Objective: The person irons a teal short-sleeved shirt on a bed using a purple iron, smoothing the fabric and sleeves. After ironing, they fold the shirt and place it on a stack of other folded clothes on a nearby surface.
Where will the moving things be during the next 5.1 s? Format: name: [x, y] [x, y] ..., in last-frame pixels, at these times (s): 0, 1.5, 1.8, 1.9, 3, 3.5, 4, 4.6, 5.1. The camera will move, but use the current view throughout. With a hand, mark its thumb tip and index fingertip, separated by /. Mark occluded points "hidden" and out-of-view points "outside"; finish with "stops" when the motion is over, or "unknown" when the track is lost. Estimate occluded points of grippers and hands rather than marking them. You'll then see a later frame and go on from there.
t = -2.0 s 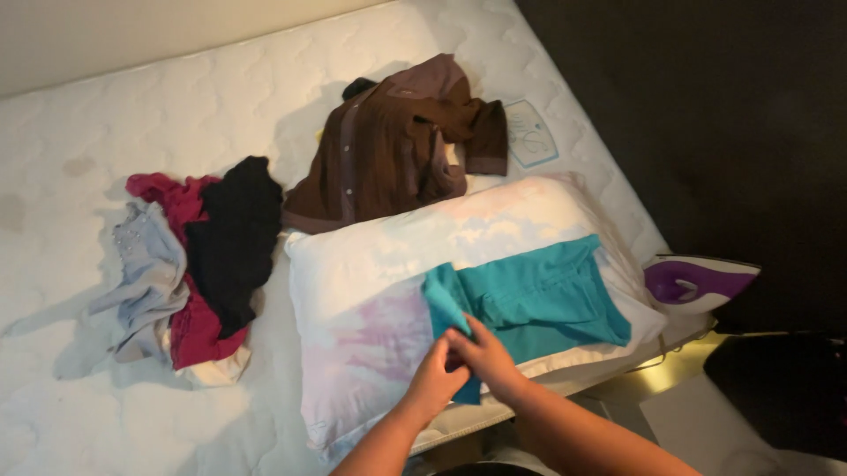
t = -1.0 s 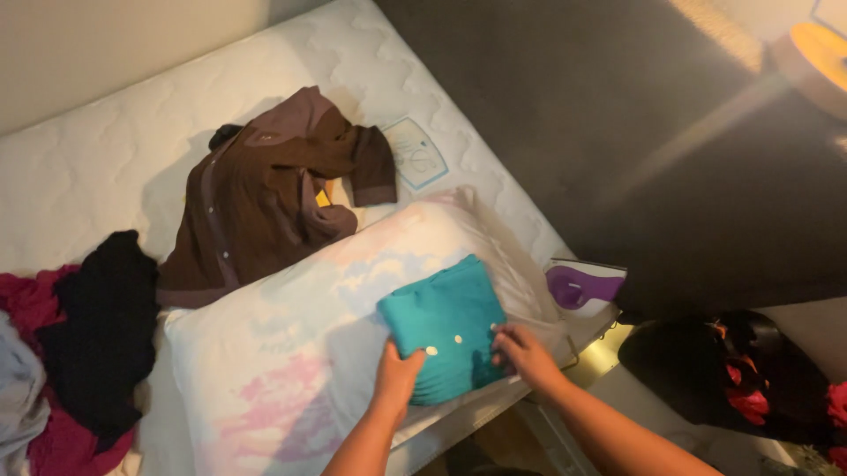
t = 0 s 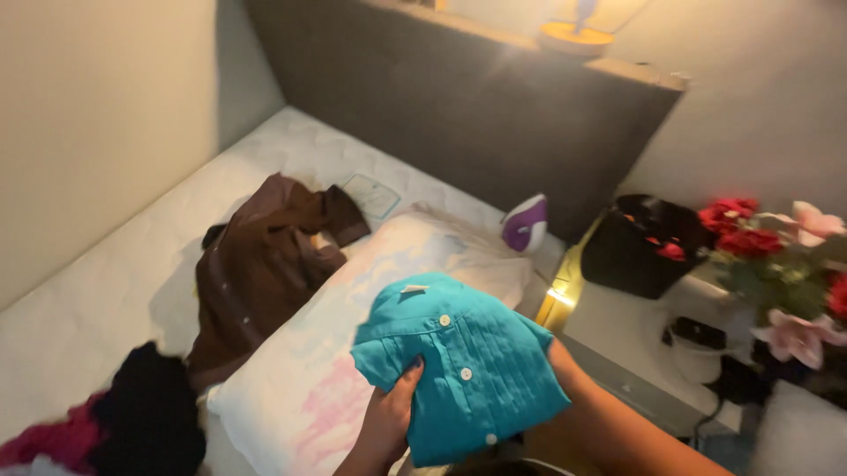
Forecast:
teal buttoned shirt: [461, 368] outside outside outside outside outside outside outside outside
left hand: [416, 360]/[429, 348] outside outside outside outside outside outside outside outside
right hand: [522, 317]/[493, 319] outside outside outside outside outside outside outside outside

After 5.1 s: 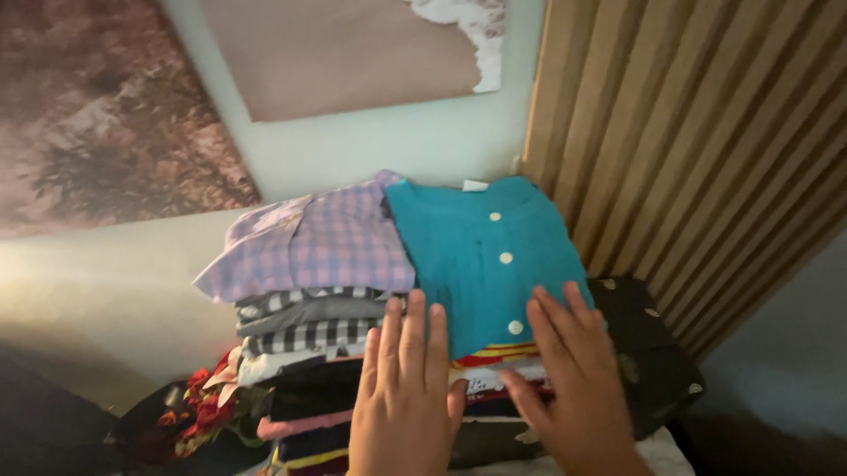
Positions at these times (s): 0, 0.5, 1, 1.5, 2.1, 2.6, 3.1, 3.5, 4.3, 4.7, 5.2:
left hand: [464, 384]/[431, 307] [359, 444]/[339, 369] outside outside outside outside outside outside unknown
right hand: [504, 373]/[534, 303] [358, 462]/[368, 375] outside outside outside outside outside outside outside unknown

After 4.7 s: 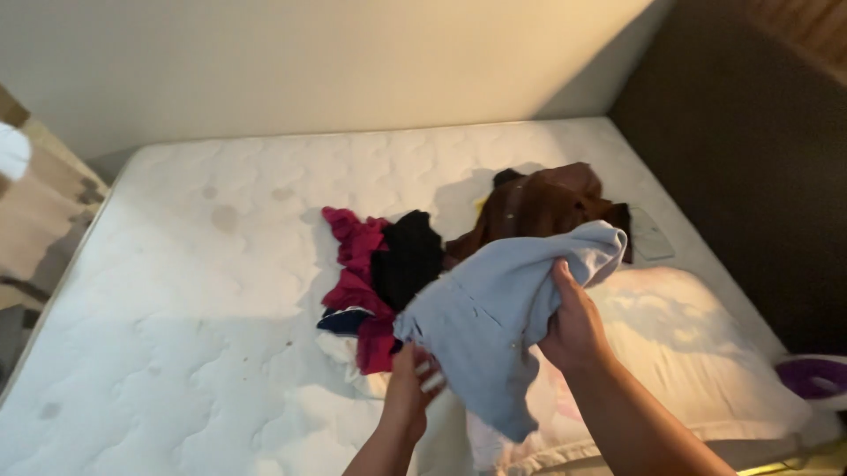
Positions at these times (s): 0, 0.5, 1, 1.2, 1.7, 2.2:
light blue buttoned shirt: [492, 317] [668, 433] [692, 402] [655, 346] [723, 352] outside
left hand: [407, 344]/[424, 351] [617, 411]/[595, 339] [705, 343]/[713, 340] [699, 327]/[699, 308] [645, 372]/[633, 357] outside/[740, 449]
right hand: [561, 265]/[529, 257] [736, 365]/[696, 355] [764, 377]/[759, 361] [683, 475]/[673, 438] outside [815, 443]/[795, 404]

